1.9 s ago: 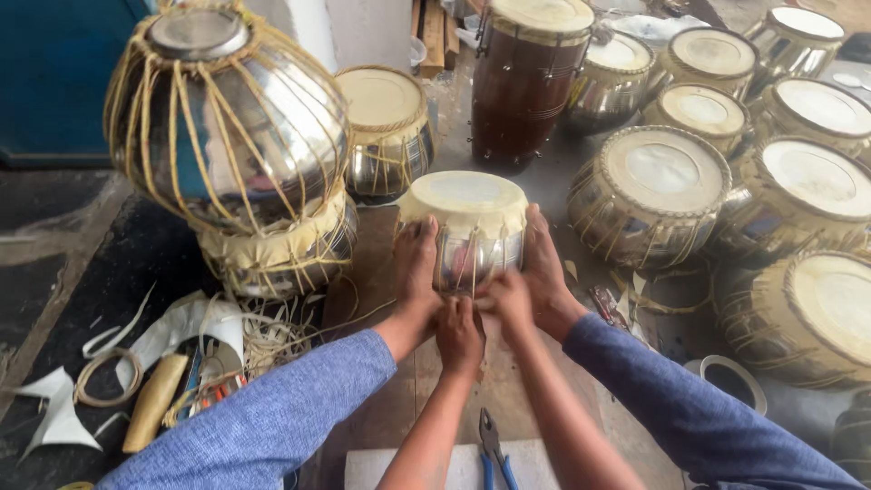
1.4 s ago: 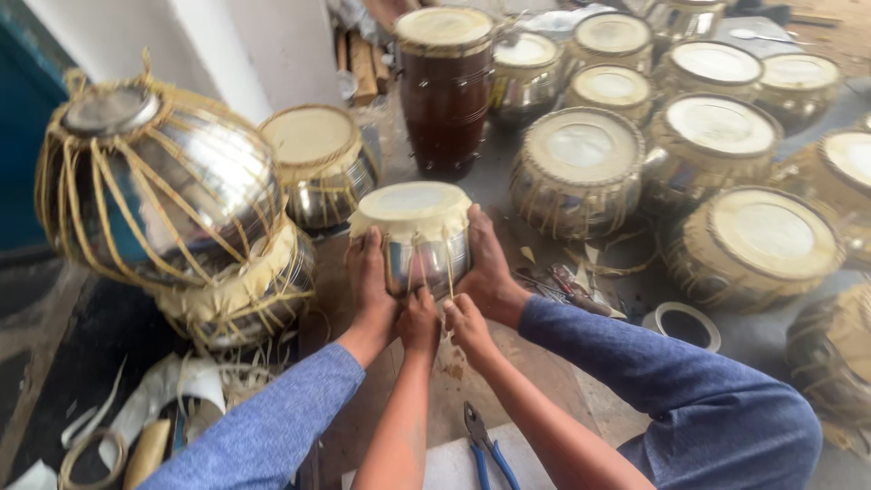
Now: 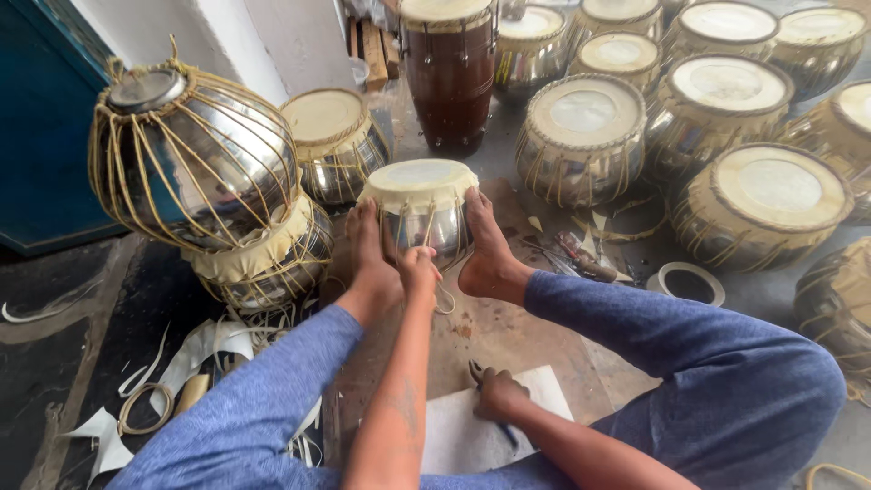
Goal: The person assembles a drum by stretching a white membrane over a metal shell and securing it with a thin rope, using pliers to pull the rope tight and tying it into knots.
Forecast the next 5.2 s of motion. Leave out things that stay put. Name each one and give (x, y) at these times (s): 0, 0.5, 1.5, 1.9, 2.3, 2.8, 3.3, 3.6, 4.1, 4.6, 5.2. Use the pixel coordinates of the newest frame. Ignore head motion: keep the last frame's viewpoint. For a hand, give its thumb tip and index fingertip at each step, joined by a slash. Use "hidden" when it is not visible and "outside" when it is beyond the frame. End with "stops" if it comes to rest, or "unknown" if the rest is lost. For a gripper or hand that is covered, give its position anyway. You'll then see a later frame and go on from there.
small steel drum with white membrane: (422, 215) (419, 231) (410, 231) (409, 220) (412, 222) (410, 223) (416, 221) (421, 226) (412, 235) (411, 237) (407, 231)
blue-handled pliers: (491, 400) (476, 301) (457, 249) (453, 243) (465, 260) (491, 425) stops
thin yellowish rope: (441, 286) (435, 298) (425, 256) (426, 256) (424, 255) (422, 265) (429, 263) (433, 269) (439, 282) (434, 281) (441, 283)
left hand: (425, 250)/(433, 253) (418, 257)/(426, 260) (425, 256)/(429, 260) (423, 256)/(427, 260) (419, 258)/(425, 261) (413, 262)/(395, 245) (431, 271)/(425, 265) (435, 279)/(432, 272) (420, 286)/(416, 284) (431, 259)/(430, 265) (433, 250)/(435, 255)
right hand: (447, 278)/(436, 270) (460, 303)/(457, 289) (435, 245)/(438, 244) (436, 238)/(435, 242) (428, 233)/(430, 240) (443, 181)/(444, 174) (451, 226)/(457, 222) (445, 242)/(453, 224) (440, 305)/(441, 298) (438, 273)/(440, 268) (443, 326)/(434, 302)

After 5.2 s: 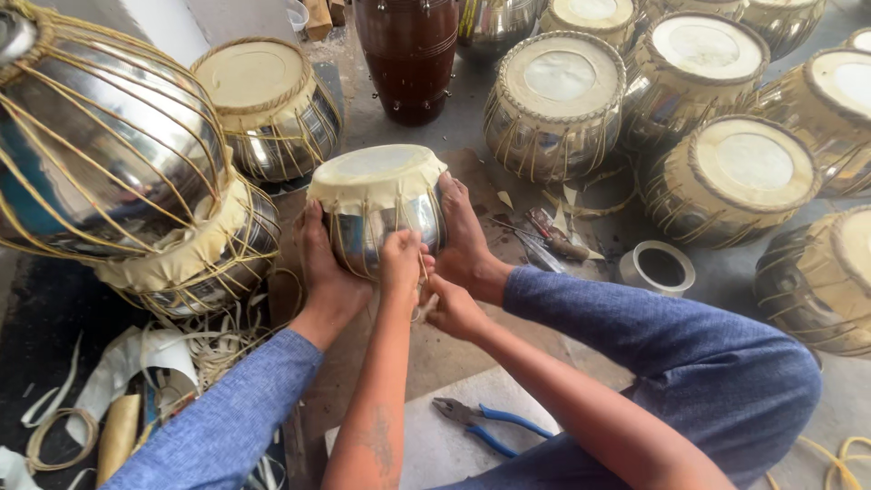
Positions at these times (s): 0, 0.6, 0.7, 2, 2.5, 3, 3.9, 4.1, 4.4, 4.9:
small steel drum with white membrane: (381, 210) (390, 209) (386, 206) (373, 197) (380, 200) stops
blue-handled pliers: (485, 423) (479, 388) (467, 348) (404, 212) (406, 217) (475, 402) stops
thin yellowish rope: (423, 269) (411, 286) (405, 287) (399, 266) (395, 253) (408, 260) (407, 255) (407, 257) (404, 259) (412, 268)
left hand: (412, 231)/(415, 236) (394, 233)/(398, 235) (394, 233)/(401, 236) (387, 232)/(391, 234) (388, 242)/(394, 246) (396, 258)/(397, 259) (403, 264)/(403, 266) stops
right hand: (427, 318)/(416, 291) (460, 383)/(461, 379) (453, 355)/(450, 341) (395, 220)/(397, 227) (414, 231)/(421, 231) (451, 264)/(455, 253) (429, 216)/(434, 199) (423, 221)/(432, 207) (418, 225)/(426, 219) (417, 258)/(419, 246)

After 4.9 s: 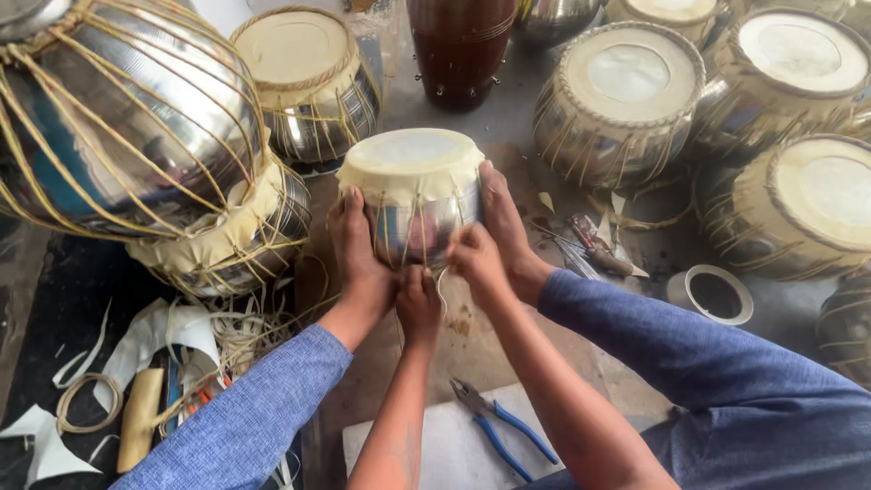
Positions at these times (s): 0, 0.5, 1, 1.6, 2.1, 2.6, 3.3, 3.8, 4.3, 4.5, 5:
small steel drum with white membrane: (415, 197) (414, 203) (413, 207) (405, 208) (427, 209) (437, 206) (427, 196) (428, 201) (429, 197) (425, 196) (433, 206)
blue-handled pliers: (493, 421) (493, 421) (493, 421) (488, 425) (493, 361) (474, 253) (462, 219) (492, 430) (508, 429) stops
thin yellowish rope: (441, 276) (456, 278) (445, 265) (438, 292) (443, 293) (447, 296) (448, 255) (446, 265) (448, 261) (449, 261) (466, 268)
left hand: (426, 274)/(425, 276) (431, 262)/(427, 269) (450, 251)/(441, 259) (430, 247)/(433, 249) (425, 236)/(435, 242) (445, 237)/(450, 243) (438, 242)/(443, 245) (430, 246)/(433, 247) (439, 255)/(439, 256) (439, 255)/(439, 258) (441, 263)/(437, 264)
right hand: (447, 266)/(450, 253) (455, 299)/(459, 292) (450, 220)/(460, 208) (473, 415)/(482, 393) (498, 359)/(486, 360) (471, 271)/(475, 236) (455, 234)/(456, 226) (490, 168)/(475, 174) (469, 218)/(482, 206) (468, 201)/(470, 211) (465, 292)/(470, 282)

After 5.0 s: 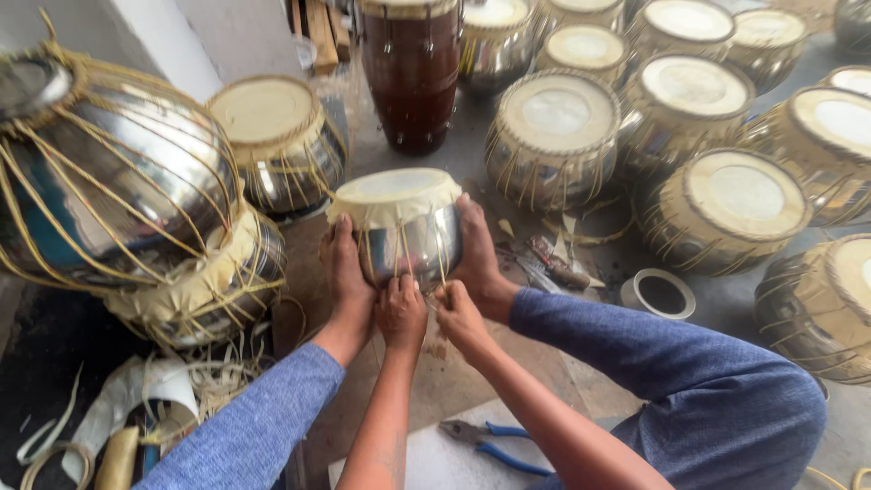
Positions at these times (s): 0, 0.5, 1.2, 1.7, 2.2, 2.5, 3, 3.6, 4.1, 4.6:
small steel drum with white membrane: (400, 230) (395, 229) (395, 225) (391, 220) (402, 247) (398, 217) (390, 235) (392, 232) (388, 227) (384, 222)
blue-handled pliers: (489, 440) (489, 440) (489, 440) (489, 440) (489, 440) (489, 440) (477, 388) (434, 276) (430, 250) (428, 247)
thin yellowish rope: (437, 284) (430, 266) (415, 299) (437, 331) (432, 296) (433, 263) (438, 285) (430, 292) (419, 289) (418, 279)
left hand: (412, 282)/(409, 283) (431, 264)/(422, 272) (412, 238)/(417, 241) (404, 233)/(413, 234) (411, 277)/(419, 281) (406, 253)/(411, 259) (421, 279)/(409, 277) (422, 285)/(412, 281) (415, 260)/(408, 255) (409, 252)/(407, 250)
right hand: (438, 307)/(442, 298) (437, 245)/(444, 225) (431, 317)/(427, 295) (459, 398)/(466, 400) (446, 290)/(445, 285) (489, 397)/(493, 393) (481, 396)/(469, 381) (448, 298)/(439, 266) (427, 262)/(426, 253) (432, 263)/(435, 259)

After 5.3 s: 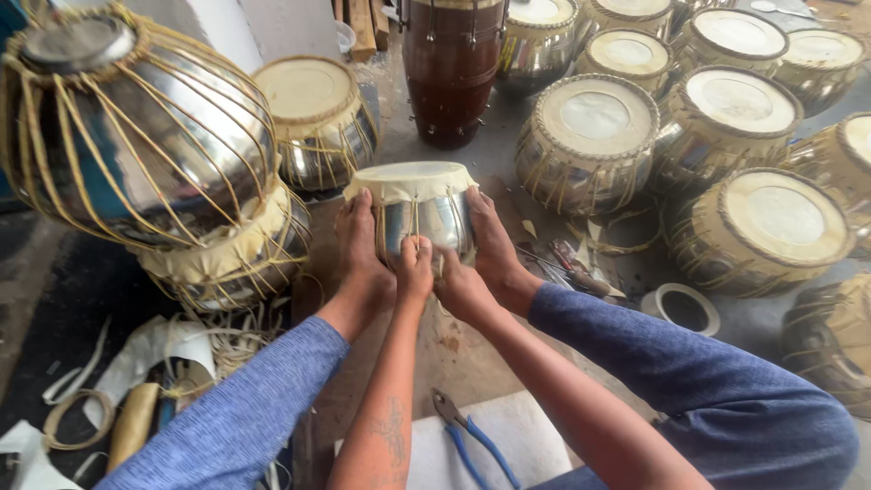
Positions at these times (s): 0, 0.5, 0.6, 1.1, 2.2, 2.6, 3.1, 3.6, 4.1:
small steel drum with white membrane: (415, 215) (415, 216) (412, 218) (423, 229) (414, 201) stops
thin yellowish rope: (435, 265) (453, 324) (454, 338) (454, 346) (437, 329) (426, 283) (426, 255) (422, 258) (404, 275)
left hand: (427, 242)/(425, 243) (417, 232)/(410, 234) (417, 233)/(412, 234) (427, 238)/(415, 237) (426, 277)/(426, 279) (421, 293)/(420, 290) (418, 254)/(416, 248) (418, 255)/(414, 259) (431, 286)/(428, 283)
right hand: (441, 283)/(442, 265) (474, 377)/(474, 381) (480, 393)/(481, 398) (471, 407)/(476, 408) (441, 260)/(440, 228) (428, 269)/(420, 259) (430, 259)/(438, 249) stops

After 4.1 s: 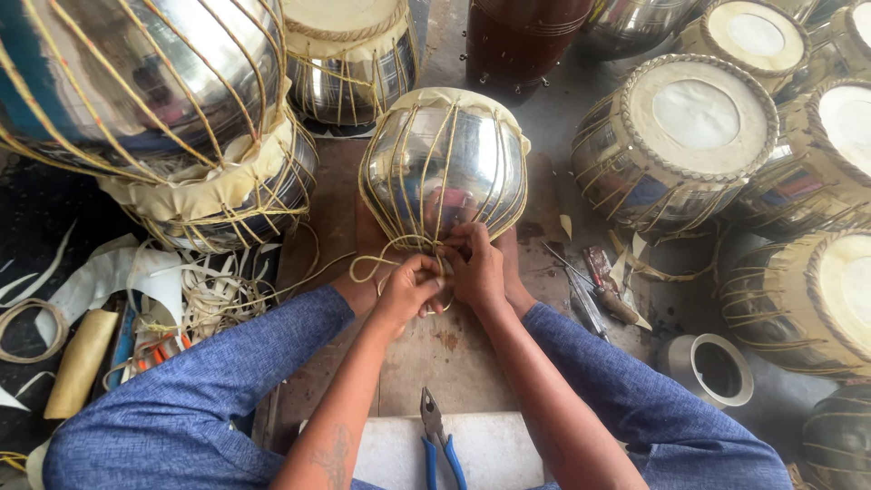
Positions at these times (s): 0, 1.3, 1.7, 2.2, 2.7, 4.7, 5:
small steel drum with white membrane: (445, 167) (453, 165) (451, 163) (452, 165) (449, 162) (448, 200) (448, 200)
thin yellowish rope: (412, 259) (429, 240) (430, 243) (424, 245) (413, 244) (465, 337) (420, 349)
left hand: (441, 279)/(438, 275) (439, 250)/(435, 237) (443, 234)/(430, 238) (432, 263)/(424, 262) (449, 257)/(435, 257) (326, 299)/(327, 295) (456, 369)/(463, 333)
right hand: (443, 249)/(458, 232) (445, 247)/(456, 237) (443, 249)/(459, 233) (444, 252)/(453, 237) (449, 247)/(456, 236) (643, 418)/(626, 426) (491, 377)/(501, 375)

